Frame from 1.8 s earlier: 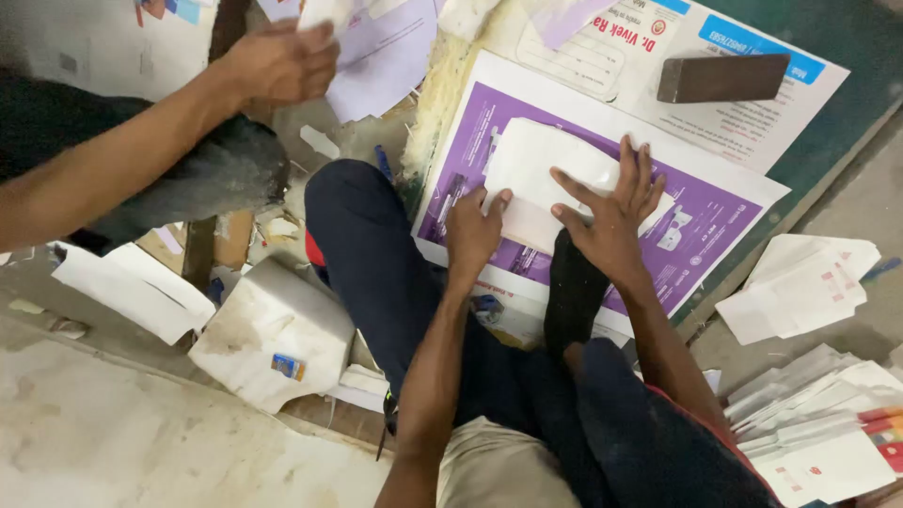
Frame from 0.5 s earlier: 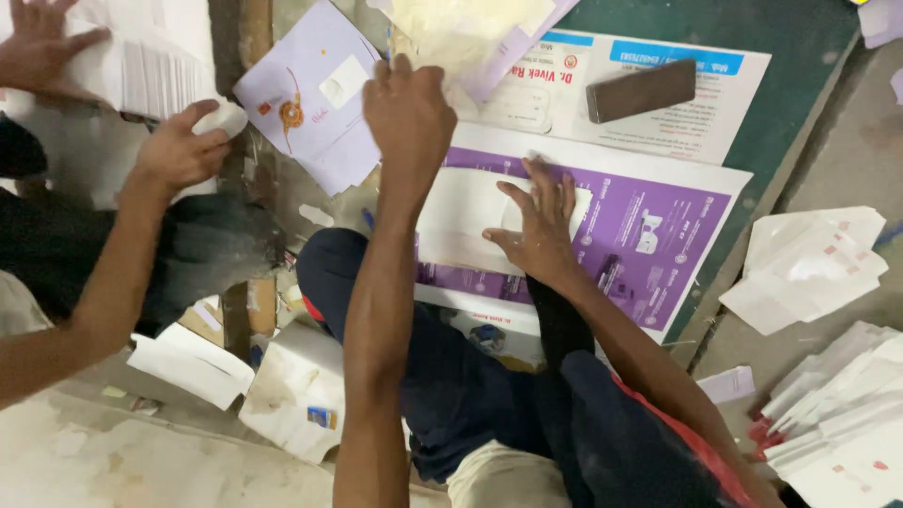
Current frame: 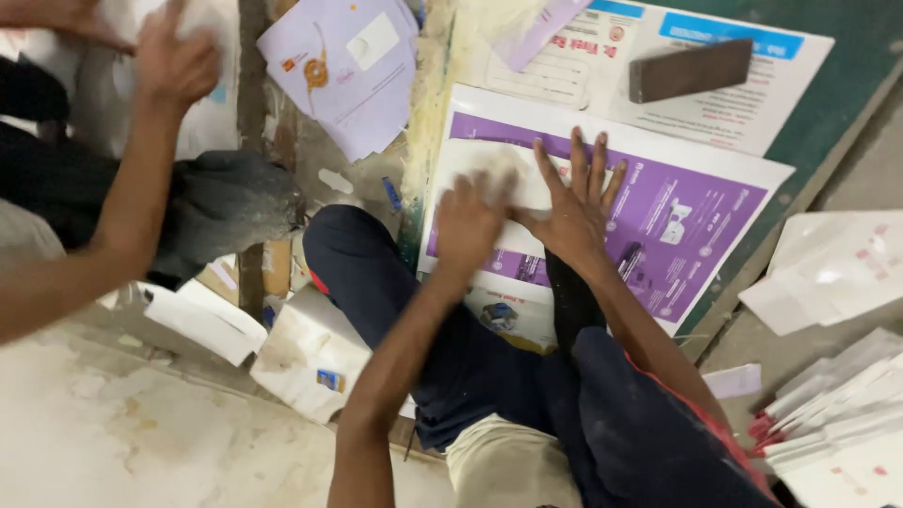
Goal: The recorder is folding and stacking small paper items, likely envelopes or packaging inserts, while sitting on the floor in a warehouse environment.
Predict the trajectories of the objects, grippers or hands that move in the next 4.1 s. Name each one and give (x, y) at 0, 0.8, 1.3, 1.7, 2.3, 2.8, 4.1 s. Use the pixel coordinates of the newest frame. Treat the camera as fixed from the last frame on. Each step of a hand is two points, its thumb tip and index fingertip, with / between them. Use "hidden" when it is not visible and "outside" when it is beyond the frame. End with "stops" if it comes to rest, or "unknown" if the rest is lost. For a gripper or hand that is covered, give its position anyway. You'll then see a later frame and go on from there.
stack of white envelope blanks: (515, 190) (535, 188) (513, 192) (535, 187) (528, 182) (537, 189) (547, 186)
whitish glue sponge block: (494, 169) (503, 151) (451, 159) (479, 146) (533, 146) (510, 160) (513, 148)
left hand: (490, 208)/(506, 175) (504, 187)/(515, 150) (450, 182)/(466, 150) (485, 174)/(490, 139) (508, 177)/(507, 154) (508, 191)/(512, 160) (517, 177)/(529, 145)
right hand: (504, 217)/(537, 144) (509, 224)/(566, 143) (514, 220)/(574, 132) (518, 218)/(596, 133) (520, 199)/(585, 135) (511, 217)/(573, 134) (525, 219)/(606, 133)

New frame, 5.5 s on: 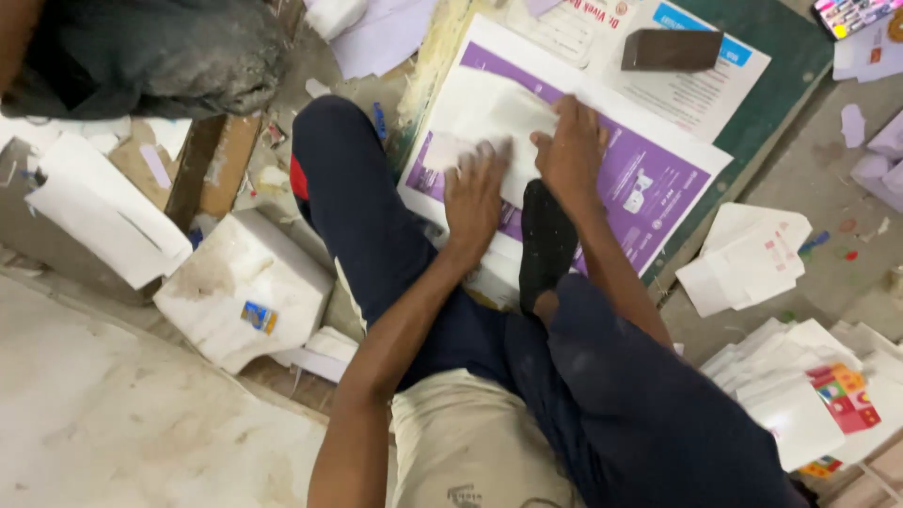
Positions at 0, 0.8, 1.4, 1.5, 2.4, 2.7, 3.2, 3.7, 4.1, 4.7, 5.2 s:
stack of white envelope blanks: (497, 130) (537, 142) (533, 149) (530, 141) (519, 140) (523, 150) (509, 144) (501, 154) (492, 139) (515, 154) (568, 169)
white envelope blank with red print: hidden hidden hidden hidden hidden hidden hidden (668, 233) (733, 199) stops
left hand: (489, 182)/(514, 138) outside (522, 110)/(535, 65) (498, 154)/(511, 115) (443, 153)/(468, 115) (464, 169)/(494, 123) (456, 178)/(440, 153) (477, 214)/(468, 159) (483, 215)/(433, 179) (494, 211)/(464, 182) (526, 182)/(524, 169)
right hand: (534, 140)/(554, 113) (546, 132)/(572, 98) (548, 136)/(573, 107) (547, 142)/(568, 118) (555, 140)/(579, 105) (553, 148)/(580, 109) (559, 146)/(578, 114) (693, 193)/(735, 169) (514, 147)/(533, 77) (535, 176)/(564, 148) (580, 180)/(590, 146)

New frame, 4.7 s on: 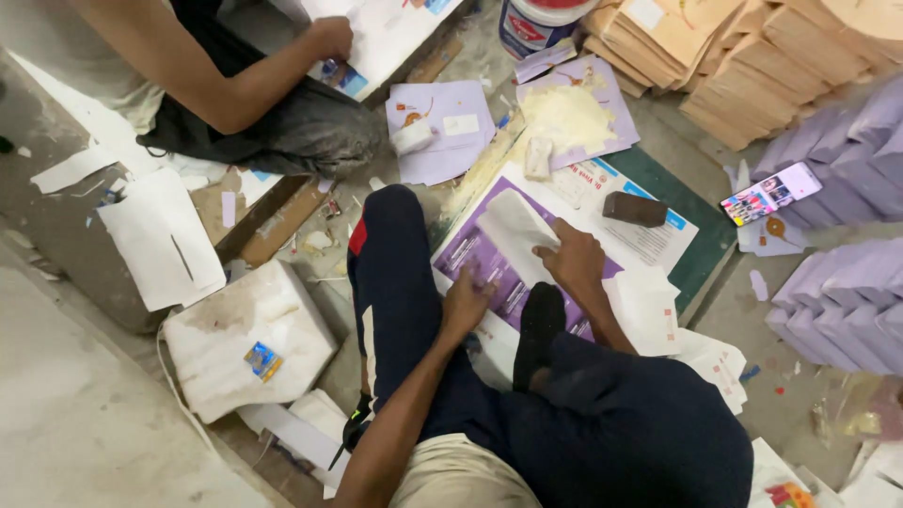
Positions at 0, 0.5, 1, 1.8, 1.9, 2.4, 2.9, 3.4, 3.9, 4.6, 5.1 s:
stack of white envelope blanks: (519, 237) (556, 254) (525, 228) (552, 286) (550, 286) (550, 292) (547, 281) (550, 284) (550, 287) (555, 297) (552, 297)
whitish glue sponge block: (538, 158) (538, 158) (538, 158) (562, 147) (558, 142) (579, 119) stops
left hand: (497, 283)/(476, 259) (527, 254)/(525, 247) (477, 263)/(473, 265) (573, 174)/(557, 165) (567, 170)/(554, 152) (544, 216)/(537, 202) (522, 271)/(518, 259) (516, 271)/(511, 263) (523, 275)/(514, 264) (541, 296)/(546, 293) (533, 281)/(529, 264)
right hand: (533, 253)/(554, 238) (564, 267)/(571, 246) (540, 234)/(538, 217) (580, 310)/(573, 273) (580, 314)/(573, 274) (578, 322)/(573, 285) (577, 320)/(576, 283) (576, 322)/(575, 282) (575, 330)/(576, 288) (591, 293)/(586, 301) (584, 296)/(603, 293)

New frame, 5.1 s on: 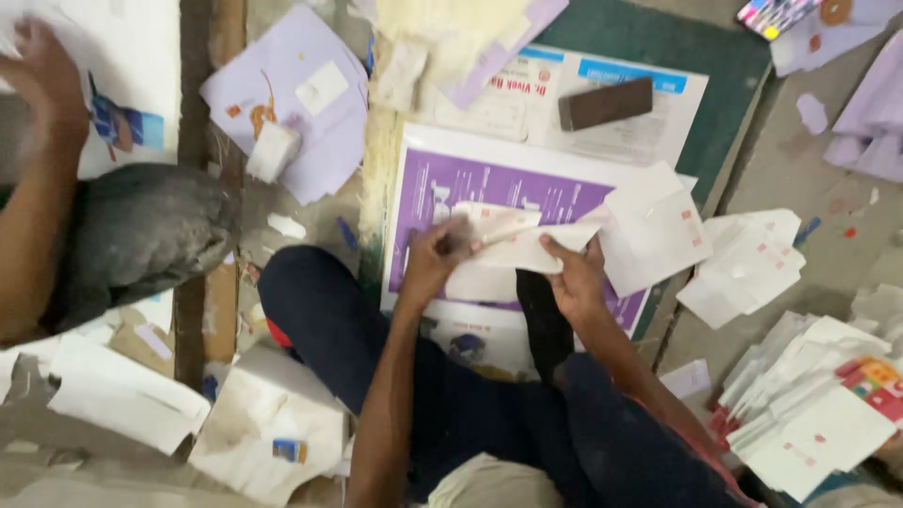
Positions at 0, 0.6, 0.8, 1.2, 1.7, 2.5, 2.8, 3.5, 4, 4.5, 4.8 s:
stack of white envelope blanks: (508, 250) (512, 237) (514, 241) (509, 247) (515, 245) (514, 239) (514, 239) (520, 233) stops
left hand: (477, 246)/(465, 218) (479, 224)/(482, 208) (488, 249)/(490, 246) (461, 242)/(452, 235) (485, 246)/(473, 232) (483, 218)/(481, 200) (479, 233)/(469, 212) (495, 239)/(481, 220) (497, 240)/(484, 215) (500, 243)/(490, 219) (500, 239)/(487, 197)
right hand: (545, 231)/(570, 204) (545, 230)/(564, 214) (549, 234)/(564, 221) (548, 235)/(562, 219) (553, 232)/(567, 219) (553, 228)/(569, 212) (551, 230)/(564, 215) stops

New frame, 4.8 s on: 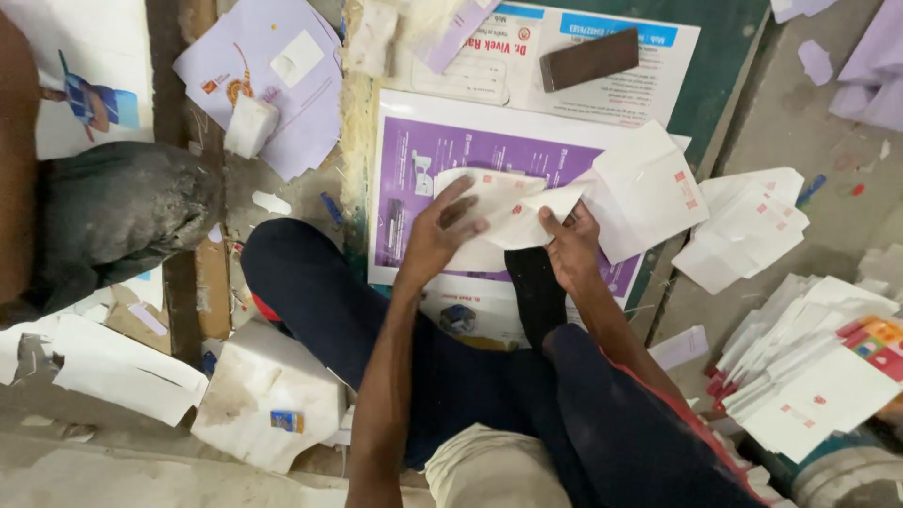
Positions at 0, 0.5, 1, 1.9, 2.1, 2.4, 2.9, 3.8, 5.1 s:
stack of white envelope blanks: (508, 213) (510, 210) (508, 212) (513, 206) (509, 211) (510, 212) (511, 210) (505, 212) (501, 145)
left hand: (484, 220)/(471, 178) (497, 227)/(478, 180) (497, 225)/(477, 174) (475, 204)/(467, 197) (520, 239)/(510, 232) (493, 214)/(481, 185) (509, 221)/(498, 192) (465, 210)/(459, 200) (477, 158)/(465, 136)
right hand: (544, 213)/(552, 195) (545, 210)/(550, 196) (545, 212)/(549, 198) (551, 206)/(549, 194) (552, 205)/(546, 199) (545, 211)/(545, 197) (545, 207)/(553, 196) (548, 208)/(556, 197) (552, 138)/(553, 121)

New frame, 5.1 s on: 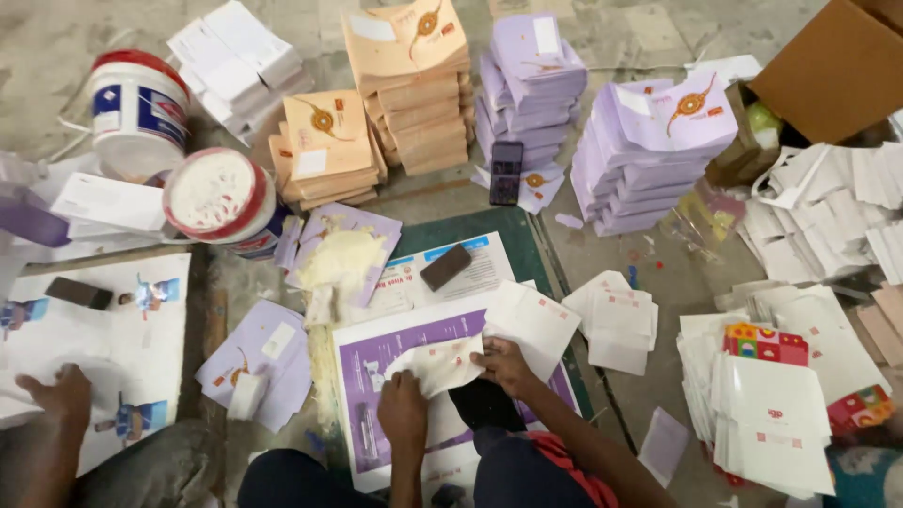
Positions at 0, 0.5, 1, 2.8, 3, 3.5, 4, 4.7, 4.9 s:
stack of white envelope blanks: (442, 368) (437, 352) (434, 351) (437, 343) (439, 349) (443, 351) (449, 353) (438, 346) (443, 340)
left hand: (427, 380)/(417, 371) (424, 370)/(410, 355) (426, 373)/(413, 359) (437, 371)/(420, 357) (442, 367)/(422, 353) (449, 364)/(429, 348) (449, 364)/(430, 350) (461, 360)/(432, 342) (451, 344)/(437, 335)
right hand: (472, 353)/(471, 345) (469, 343)/(467, 336) (468, 345)/(465, 338) (487, 338)/(475, 327) (483, 328)/(477, 319) (489, 328)/(484, 318) (486, 338)/(478, 328) (485, 333)/(478, 321) (484, 335)/(477, 319)

